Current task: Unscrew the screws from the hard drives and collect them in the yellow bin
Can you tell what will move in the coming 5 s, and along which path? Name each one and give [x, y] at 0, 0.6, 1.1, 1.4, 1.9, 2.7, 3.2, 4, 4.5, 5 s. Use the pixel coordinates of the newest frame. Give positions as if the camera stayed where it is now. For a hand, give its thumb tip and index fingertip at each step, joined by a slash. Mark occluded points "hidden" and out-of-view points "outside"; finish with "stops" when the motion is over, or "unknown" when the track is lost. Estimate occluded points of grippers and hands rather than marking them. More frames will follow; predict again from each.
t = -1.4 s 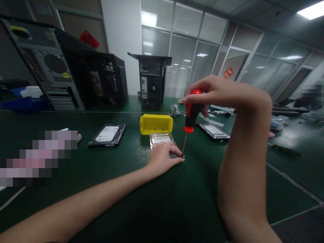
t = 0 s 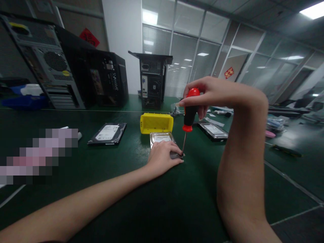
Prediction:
right hand: [179, 109]/[186, 107] [180, 107]/[187, 106] [181, 106]/[187, 106] [182, 107]/[188, 107] [184, 108]/[188, 107] [179, 99]/[183, 107] [179, 106]/[186, 108] [182, 96]/[180, 106] [179, 96]/[181, 106] [179, 95]/[190, 107]

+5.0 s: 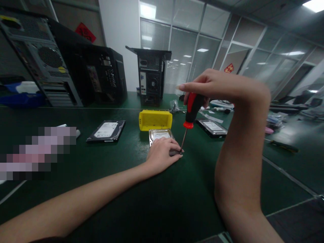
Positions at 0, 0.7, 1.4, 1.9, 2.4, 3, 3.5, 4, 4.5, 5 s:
right hand: [178, 90]/[189, 103] [178, 83]/[185, 101] [176, 92]/[184, 102] [182, 94]/[181, 98] [179, 97]/[186, 103] [183, 94]/[181, 100] [180, 94]/[184, 102] [179, 95]/[186, 103] [183, 80]/[187, 102] [181, 89]/[180, 97]

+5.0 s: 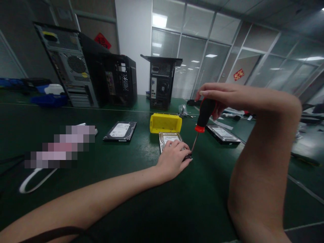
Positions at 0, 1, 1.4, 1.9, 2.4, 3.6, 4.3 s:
right hand: [197, 96]/[194, 103] [202, 96]/[191, 101] [199, 99]/[194, 99] [196, 101]/[199, 108] [195, 99]/[197, 107] [196, 100]/[193, 104] [194, 102]/[194, 107]

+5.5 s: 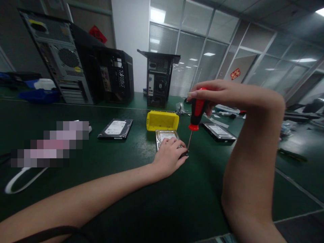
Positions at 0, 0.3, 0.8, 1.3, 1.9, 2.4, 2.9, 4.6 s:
right hand: [189, 99]/[189, 104] [189, 98]/[190, 103] [189, 99]/[192, 105] [192, 90]/[193, 103] [191, 94]/[192, 104] [192, 92]/[190, 103] [195, 93]/[193, 103] [201, 94]/[201, 103]

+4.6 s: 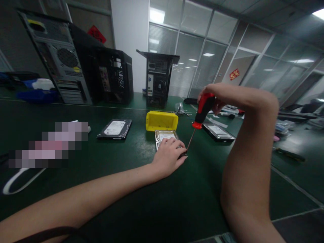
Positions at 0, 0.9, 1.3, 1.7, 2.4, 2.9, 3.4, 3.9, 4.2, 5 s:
right hand: [200, 94]/[200, 103] [191, 90]/[194, 104] [198, 91]/[193, 100] [195, 94]/[193, 104] [191, 94]/[190, 102] [192, 95]/[192, 103] [197, 93]/[189, 101] [192, 93]/[193, 104] [193, 94]/[195, 106] [199, 91]/[197, 105]

